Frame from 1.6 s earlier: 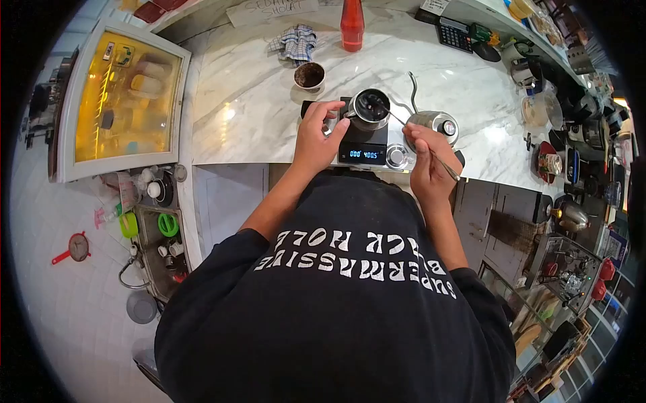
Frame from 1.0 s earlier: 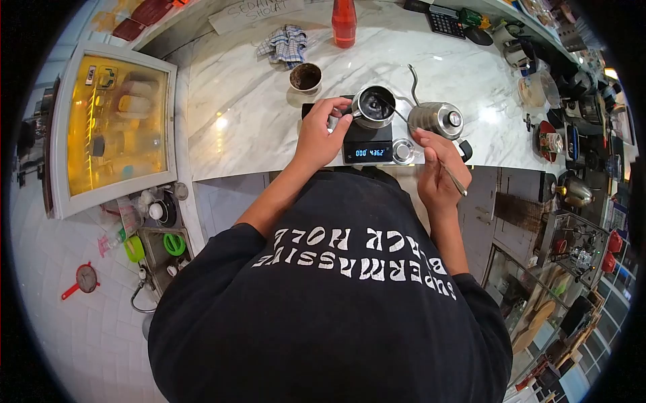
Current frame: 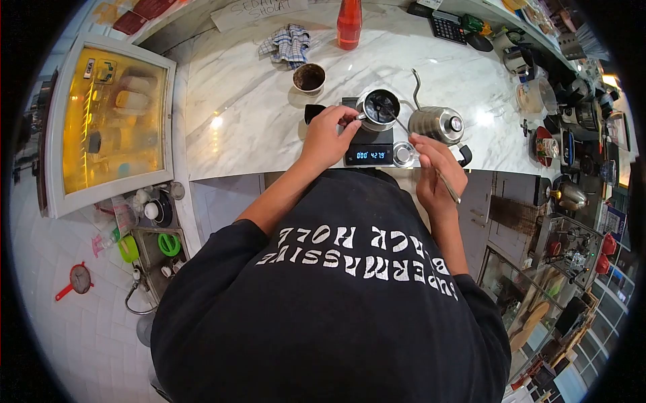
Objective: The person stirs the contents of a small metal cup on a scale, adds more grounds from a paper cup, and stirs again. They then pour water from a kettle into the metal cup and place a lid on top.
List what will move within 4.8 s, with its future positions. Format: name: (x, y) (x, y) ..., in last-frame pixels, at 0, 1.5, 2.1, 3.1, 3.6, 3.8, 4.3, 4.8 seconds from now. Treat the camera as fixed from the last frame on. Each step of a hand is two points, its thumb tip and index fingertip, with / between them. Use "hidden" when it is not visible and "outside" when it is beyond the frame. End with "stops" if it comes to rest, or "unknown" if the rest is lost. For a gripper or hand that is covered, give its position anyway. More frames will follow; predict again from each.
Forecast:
left hand: (358, 124)/(355, 114) (354, 127)/(352, 115) (352, 129)/(352, 116) (351, 134)/(350, 120) stops
right hand: (417, 150)/(419, 146) (425, 151)/(423, 136) (430, 145)/(430, 130) (433, 150)/(429, 132) (431, 145)/(428, 129) (433, 153)/(429, 138) (431, 146)/(425, 129) (442, 149)/(436, 131)

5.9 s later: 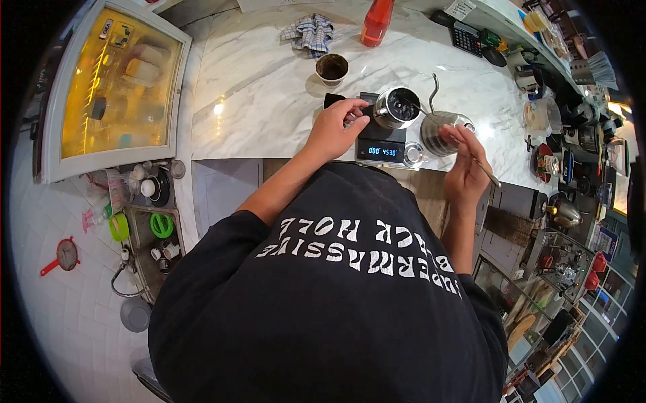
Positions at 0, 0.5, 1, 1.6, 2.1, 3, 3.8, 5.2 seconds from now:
long metal bar spoon: (448, 134) (450, 137) (447, 144) (449, 148) (448, 148) (460, 138) (470, 135) (470, 126)
left hand: (365, 120)/(366, 105) (364, 120)/(364, 106) (370, 125)/(370, 109) (372, 126)/(373, 110) (376, 129)/(372, 107) (391, 138)/(377, 115) (388, 126)/(378, 110) (377, 113)/(375, 110)
right hand: (463, 143)/(458, 126) (467, 149)/(463, 132) (458, 153)/(454, 139) (460, 156)/(458, 142) (452, 150)/(451, 136) (464, 143)/(462, 133) (474, 140)/(472, 129) (472, 129)/(471, 114)

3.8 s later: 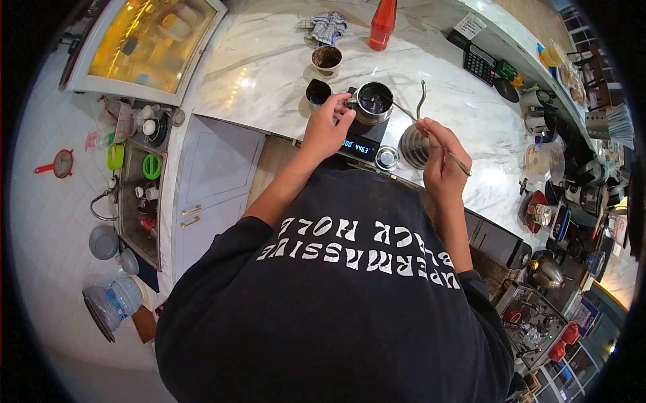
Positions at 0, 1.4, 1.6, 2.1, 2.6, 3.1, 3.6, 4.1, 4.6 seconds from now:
long metal bar spoon: (422, 127) (424, 117) (427, 121) (433, 121) (439, 106) (439, 109) (439, 98) (445, 94) (444, 100)
left hand: (353, 114)/(348, 98) (349, 102)/(349, 100) (349, 101)/(350, 99) (349, 102)/(350, 100) (350, 101)/(351, 100) (349, 111)/(346, 101) stops
right hand: (428, 134)/(424, 120) (427, 122)/(425, 104) (432, 127)/(432, 109) (450, 122)/(447, 105) (461, 100)/(459, 85) (467, 103)/(463, 90) (461, 89)/(455, 76) (472, 82)/(464, 73) (480, 92)/(470, 85)

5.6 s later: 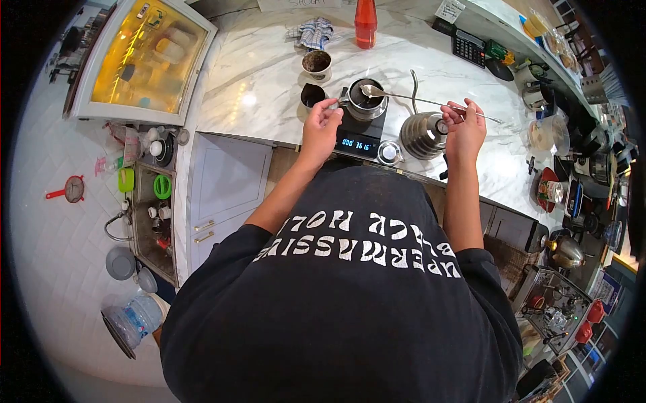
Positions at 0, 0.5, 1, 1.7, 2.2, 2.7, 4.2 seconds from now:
long metal bar spoon: (432, 103) (431, 104) (431, 103) (431, 107) (426, 105) (373, 113) (360, 118)
perforated metal filter press disc: (366, 94) (365, 92) (365, 92) (370, 91) (360, 77) (317, 92) (310, 96)
left hand: (339, 111)/(338, 101) (337, 114)/(334, 105) (338, 117)/(332, 106) (319, 115)/(315, 106) (285, 100)/(284, 93) (270, 96)/(273, 90) unknown
right hand: (473, 105)/(465, 100) (471, 108)/(464, 103) (473, 110)/(467, 105) (475, 116)/(469, 111) (476, 123)/(473, 117) (414, 126)/(413, 123) (391, 124)/(391, 122)

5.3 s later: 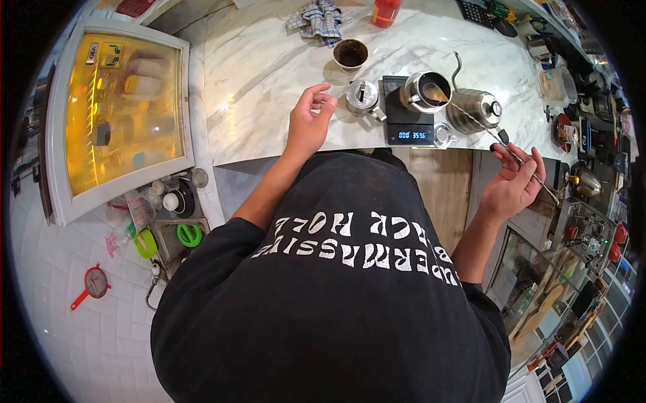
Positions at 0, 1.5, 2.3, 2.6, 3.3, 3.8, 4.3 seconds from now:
left hand: (334, 101)/(330, 88) (412, 102)/(406, 97) stops
right hand: (533, 163)/(532, 147) (500, 137)/(504, 129) (497, 144)/(503, 135) (492, 143)/(499, 134) (492, 146)/(498, 138) (493, 146)/(499, 138) (492, 142)/(498, 133)

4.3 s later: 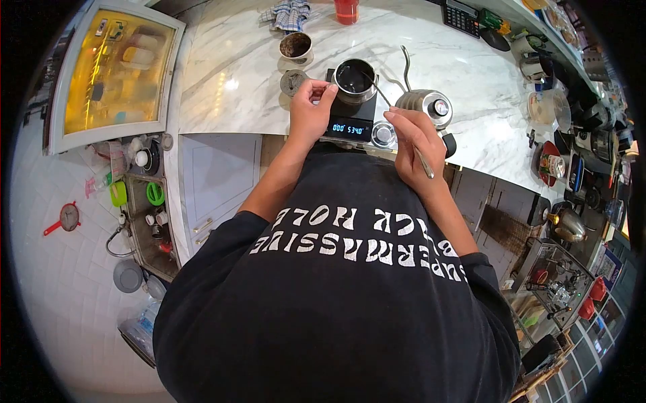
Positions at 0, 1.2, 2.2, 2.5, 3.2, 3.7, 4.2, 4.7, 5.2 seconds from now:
long metal bar spoon: (395, 116) (397, 120) (399, 118) (400, 119) (402, 119) (403, 119) (407, 122) (405, 118) (395, 113)
right hand: (395, 129)/(389, 112) (397, 132)/(391, 116) (399, 129)/(397, 115) (401, 129)/(398, 118) (402, 130)/(402, 119) (405, 131)/(404, 119) (407, 132)/(407, 120) (410, 129)/(409, 117) (400, 126)/(398, 110)

